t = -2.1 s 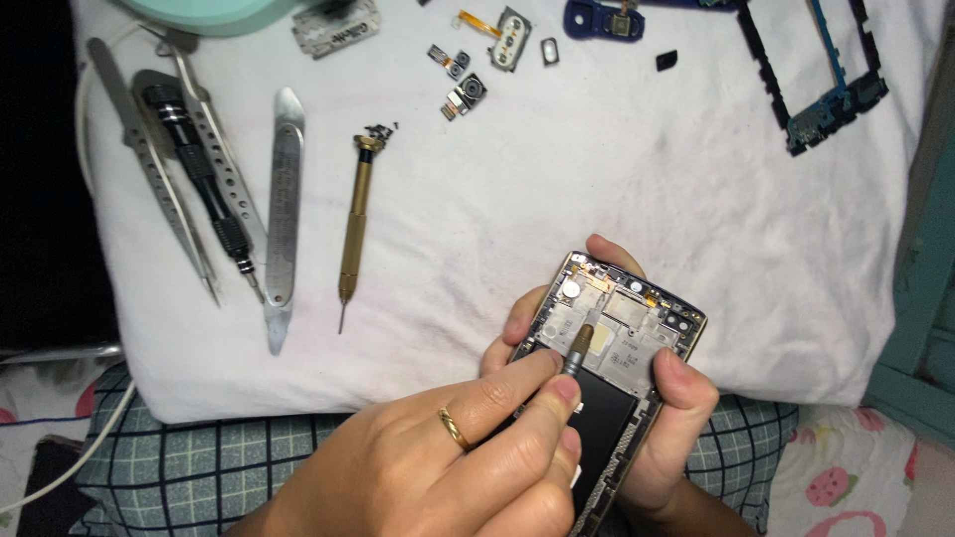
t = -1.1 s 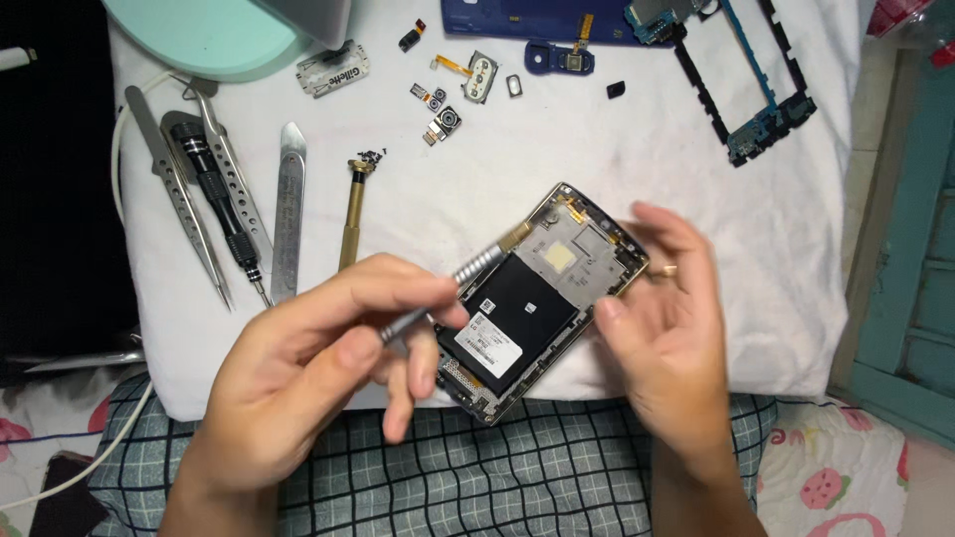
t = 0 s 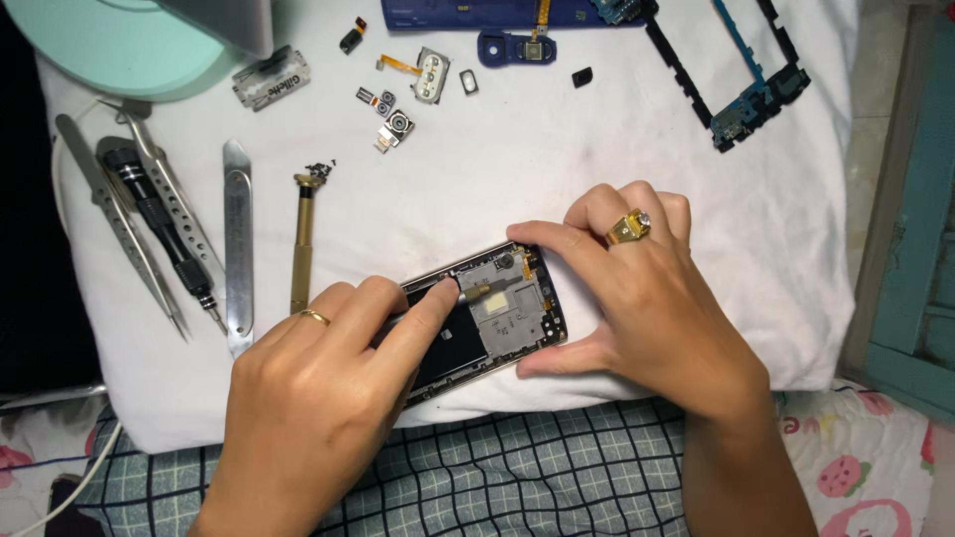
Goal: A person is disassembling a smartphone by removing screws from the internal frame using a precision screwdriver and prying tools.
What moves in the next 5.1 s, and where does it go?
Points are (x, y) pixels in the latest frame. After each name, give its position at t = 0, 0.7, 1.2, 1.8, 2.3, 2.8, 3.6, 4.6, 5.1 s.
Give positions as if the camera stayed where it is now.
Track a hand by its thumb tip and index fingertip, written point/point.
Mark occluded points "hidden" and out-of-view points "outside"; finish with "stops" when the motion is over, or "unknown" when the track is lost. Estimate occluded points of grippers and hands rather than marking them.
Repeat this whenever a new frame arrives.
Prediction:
silver craft knife with brass collet: (418, 312) (435, 330) (434, 334) (435, 329) (451, 339) (443, 328) (438, 320) (427, 312) (423, 313)
left hand: (387, 312)/(441, 284) (418, 329)/(451, 304) (416, 333)/(451, 302) (406, 318)/(451, 298) (460, 328)/(467, 302) (415, 324)/(468, 290) (418, 320)/(468, 285) (406, 297)/(453, 275) (388, 295)/(459, 276)
right hand: (515, 378)/(519, 231) (552, 375)/(533, 249) stops

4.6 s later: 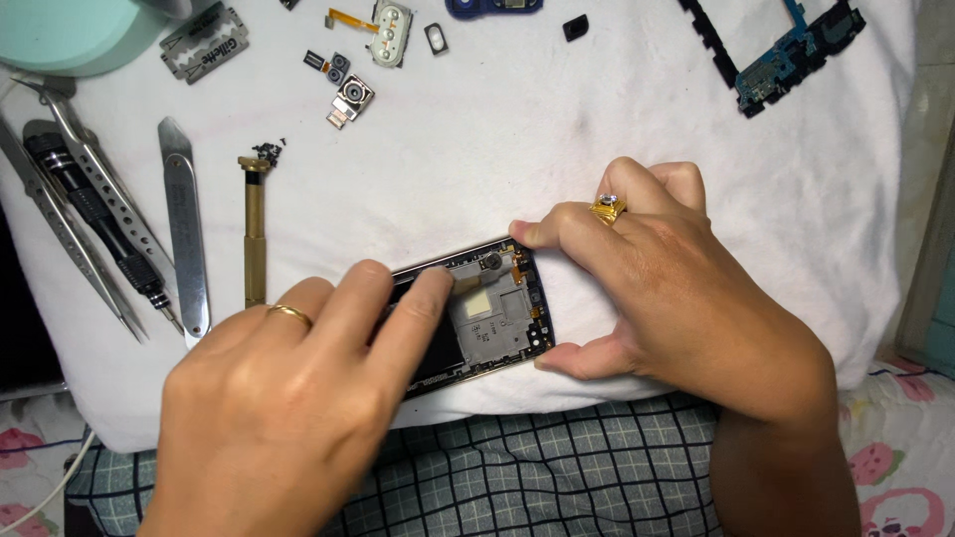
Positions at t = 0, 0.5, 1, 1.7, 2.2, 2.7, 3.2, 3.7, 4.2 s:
left hand: (365, 292)/(421, 265) (344, 291)/(428, 267) (360, 289)/(430, 268) (361, 293)/(432, 268) (366, 286)/(426, 267) (368, 301)/(438, 277) (344, 298)/(434, 271) (356, 303)/(437, 274) (359, 303)/(420, 263)
right hand: (541, 371)/(529, 232) (541, 373)/(527, 230) (544, 371)/(529, 229) (544, 373)/(526, 226) (542, 372)/(529, 229) (542, 371)/(527, 229) (544, 369)/(528, 230) (538, 368)/(525, 226) (512, 361)/(529, 270)

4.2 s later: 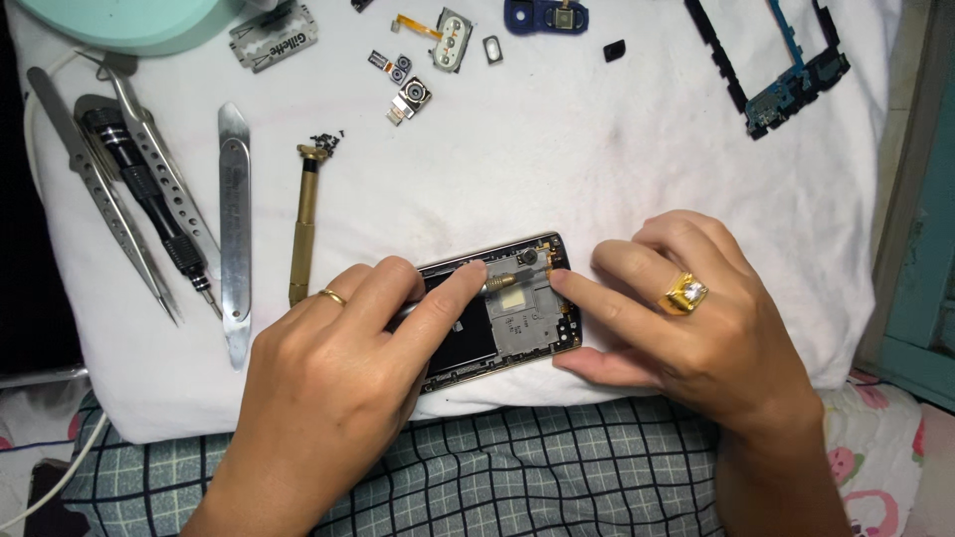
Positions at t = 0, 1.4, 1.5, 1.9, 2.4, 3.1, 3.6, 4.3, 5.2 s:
smartphone display and frame assembly: (446, 318) (437, 325) (441, 325) (436, 321) (447, 304) (497, 315) (483, 342) (486, 348) (485, 362)
silver craft knife with brass collet: (422, 303) (374, 274) (246, 260) (223, 249) (258, 266) stops
left hand: (407, 298)/(468, 262) (372, 301)/(400, 246) (268, 261)/(270, 218) (224, 280)/(220, 215) (479, 382)/(484, 229) (459, 270)/(485, 243) (463, 279)/(462, 286) (464, 298)/(471, 287) (462, 322)/(462, 306)
right hand: (550, 356)/(569, 272) (559, 345)/(558, 280) (563, 349)/(557, 279) (576, 304)/(560, 288) (626, 285)/(599, 287) (535, 305)/(537, 276) (515, 337)/(516, 302) (518, 344)/(520, 315) (517, 365)/(524, 338)

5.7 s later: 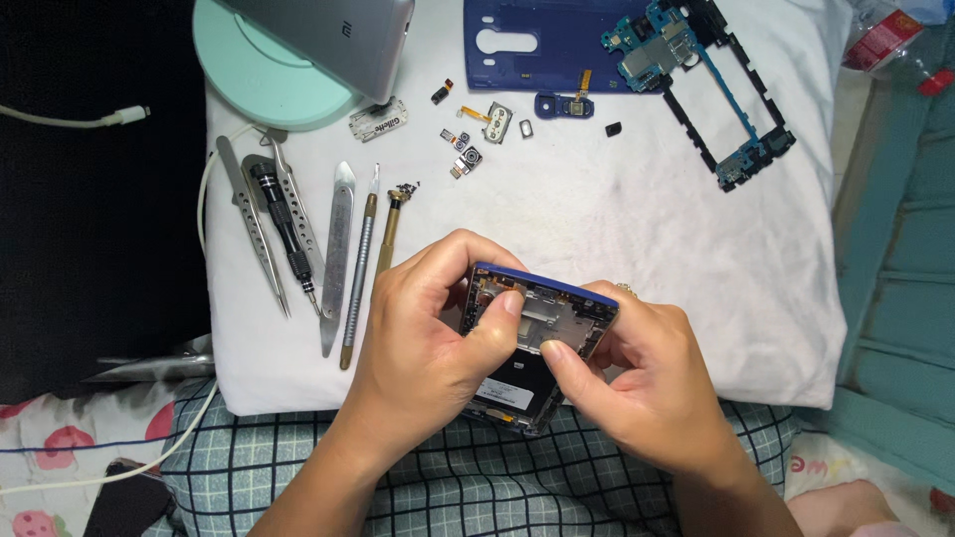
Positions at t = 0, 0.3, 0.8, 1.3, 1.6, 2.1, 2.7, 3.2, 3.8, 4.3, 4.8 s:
smartphone display and frame assembly: (522, 348) (523, 346) (524, 346) (526, 344) (526, 345) (524, 353) (646, 335) (610, 367) (596, 367) (576, 381) (595, 342)
left hand: (517, 294)/(517, 289) (517, 295)/(514, 289) (511, 292)/(517, 287) (512, 285)/(519, 281) (510, 283)/(520, 278) (505, 275)/(518, 272) (505, 272)/(524, 250) (515, 285)/(551, 258) (533, 292)/(531, 273) (554, 278)/(518, 291) (513, 294)/(524, 255)
right hand: (548, 347)/(554, 330) (546, 346)/(552, 330) (549, 345)/(555, 328) (550, 338)/(554, 324) (548, 334)/(545, 316) (548, 329)/(537, 304) (589, 304)/(585, 338) (540, 368)/(561, 385) (542, 346)/(547, 386) (516, 379)/(522, 406) (621, 266)/(585, 272)

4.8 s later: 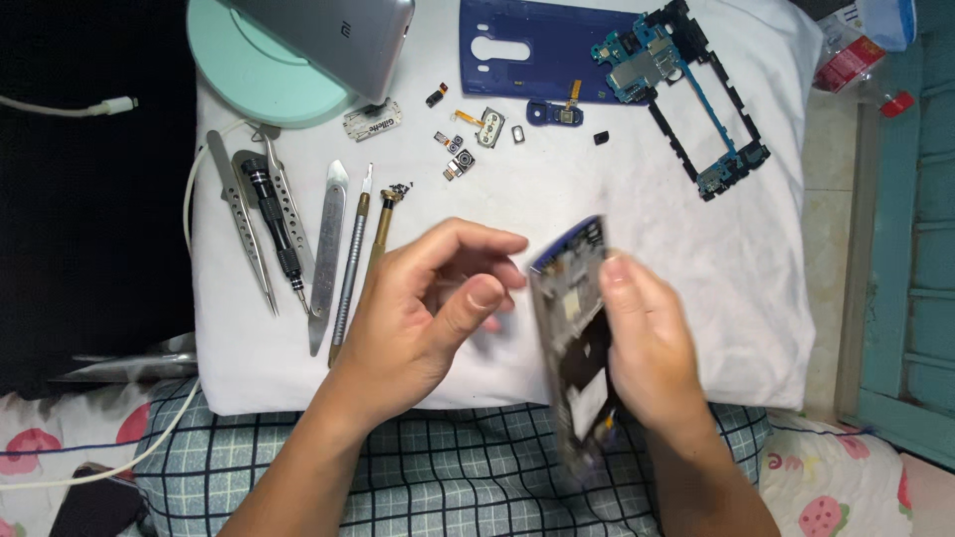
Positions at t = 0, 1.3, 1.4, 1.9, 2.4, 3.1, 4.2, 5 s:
smartphone display and frame assembly: (579, 343) (526, 337) (530, 339) (578, 267) (580, 253) (605, 246) (614, 244) (600, 243)
left hand: (504, 289)/(514, 253) (497, 266)/(482, 286) (499, 270)/(488, 281) (514, 305)/(531, 242) (537, 334)/(539, 232) (510, 290)/(541, 241) (525, 312)/(543, 237) (519, 310)/(535, 236)
right hand: (606, 268)/(571, 274) (580, 281)/(590, 331) (581, 277)/(575, 320) (652, 230)/(635, 250) (653, 230)/(638, 233) (678, 231)/(670, 217) (687, 238)/(695, 201) (675, 241)/(694, 206)

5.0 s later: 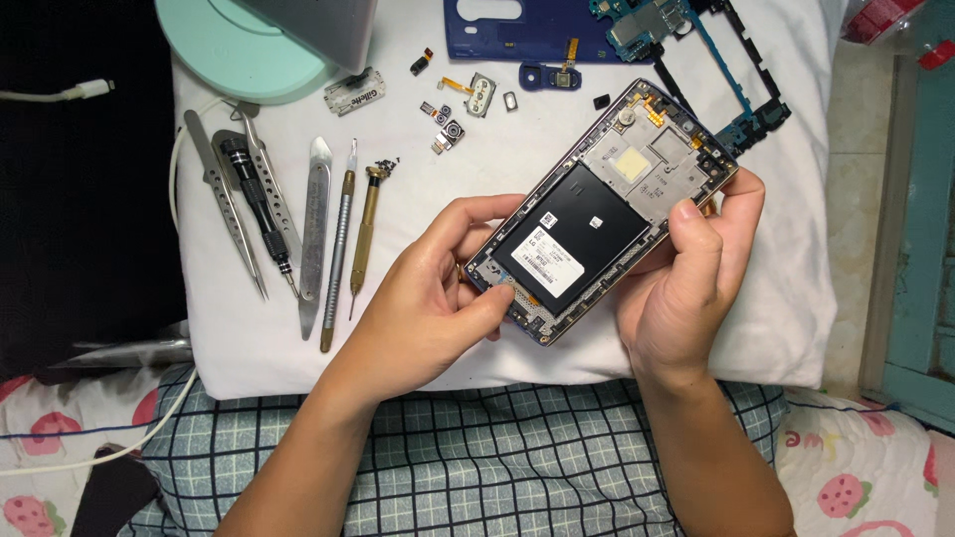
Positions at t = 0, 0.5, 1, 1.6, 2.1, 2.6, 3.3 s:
smartphone display and frame assembly: (600, 213) (595, 215) (600, 214) (613, 211) (622, 208) (612, 197) (572, 179)
left hand: (513, 288)/(530, 208) (511, 286)/(527, 208) (489, 248)/(529, 208) (493, 251)/(535, 212) (494, 254)/(537, 213) (482, 238)/(516, 196) (446, 221)/(462, 190)
right hand: (681, 209)/(703, 169) (675, 208)/(696, 165) (680, 200)/(685, 156) (691, 209)/(707, 160) (700, 215)/(723, 157) (680, 211)/(714, 146) (607, 215)/(720, 102)

